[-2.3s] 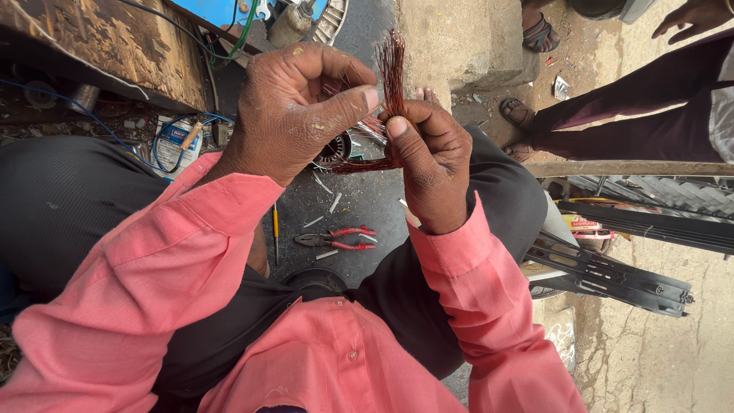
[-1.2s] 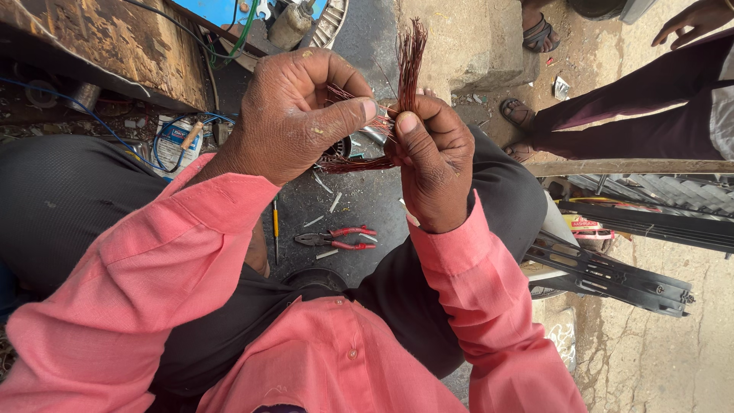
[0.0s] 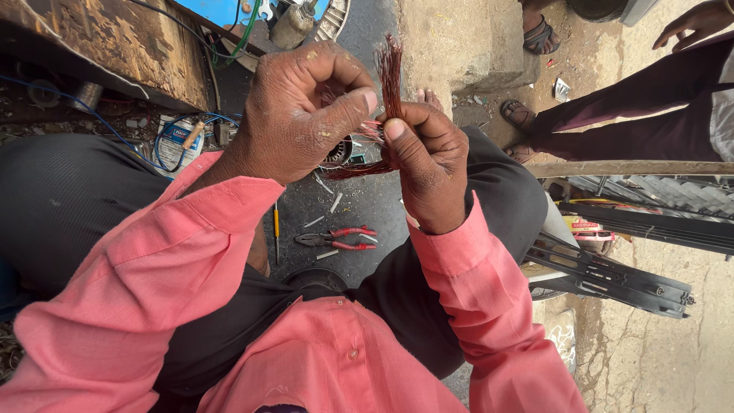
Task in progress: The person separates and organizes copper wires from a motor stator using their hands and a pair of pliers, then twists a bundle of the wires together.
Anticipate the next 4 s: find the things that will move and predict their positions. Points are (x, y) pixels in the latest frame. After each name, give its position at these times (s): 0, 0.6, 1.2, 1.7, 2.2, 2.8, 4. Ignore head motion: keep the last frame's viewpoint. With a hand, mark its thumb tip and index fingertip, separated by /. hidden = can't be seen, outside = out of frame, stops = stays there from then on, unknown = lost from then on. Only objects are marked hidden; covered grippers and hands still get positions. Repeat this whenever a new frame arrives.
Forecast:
bundle of copper wires: (392, 106) (399, 101) (399, 103) (401, 100) (398, 101) (407, 98) (407, 102)
left hand: (371, 99)/(368, 95) (361, 80)/(360, 74) (350, 100)/(350, 74) (370, 96)/(370, 81) (358, 85)/(355, 86) (376, 107)/(372, 83) (358, 91)/(359, 88)
right hand: (393, 125)/(383, 118) (402, 121)/(392, 112) (398, 120)/(392, 109) (400, 119)/(393, 110) (398, 121)/(391, 112) (407, 117)/(397, 108) (406, 118)/(395, 113)

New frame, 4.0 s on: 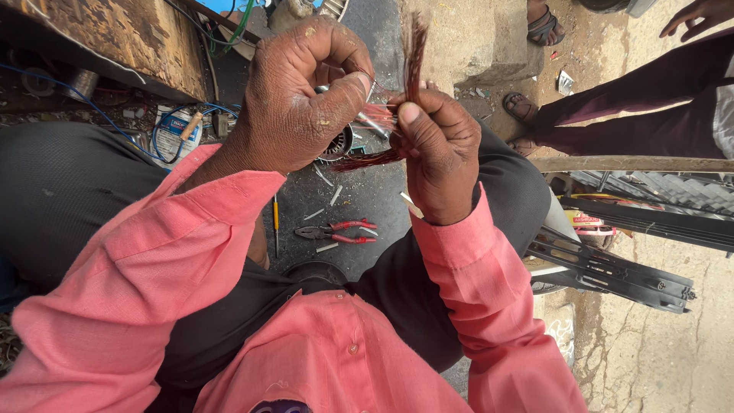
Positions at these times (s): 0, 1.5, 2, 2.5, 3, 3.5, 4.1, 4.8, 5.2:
bundle of copper wires: (412, 93) (410, 94) (414, 89) (398, 96) (401, 94) (411, 91) (397, 96) (405, 95) (411, 90)
left hand: (362, 80)/(362, 77) (363, 108)/(365, 80) (356, 104)/(349, 99) (369, 78)/(368, 73) (375, 81)/(371, 75) (373, 86)/(371, 79) (369, 85)/(369, 72) (373, 76)/(375, 67) (370, 82)/(370, 72)
right hand: (411, 109)/(399, 105) (406, 112)/(397, 105) (411, 106)/(400, 99) (393, 113)/(384, 109) (394, 112)/(384, 105) (408, 108)/(396, 97) (395, 114)/(385, 103) (403, 116)/(392, 104) (407, 108)/(397, 98)

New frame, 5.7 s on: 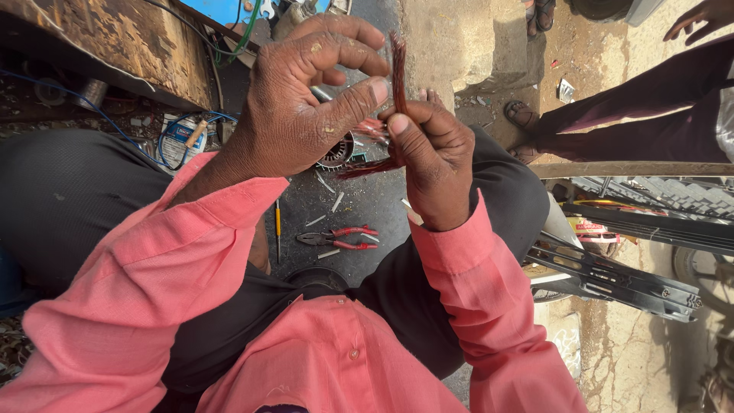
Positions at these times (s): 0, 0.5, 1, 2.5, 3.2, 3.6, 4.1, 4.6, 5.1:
left hand: (372, 94)/(371, 74) (366, 78)/(364, 70) (366, 80)/(364, 71) (363, 91)/(360, 84) (363, 89)/(362, 81) (361, 91)/(358, 89) (377, 77)/(369, 74) (357, 93)/(360, 78) (365, 94)/(363, 72)

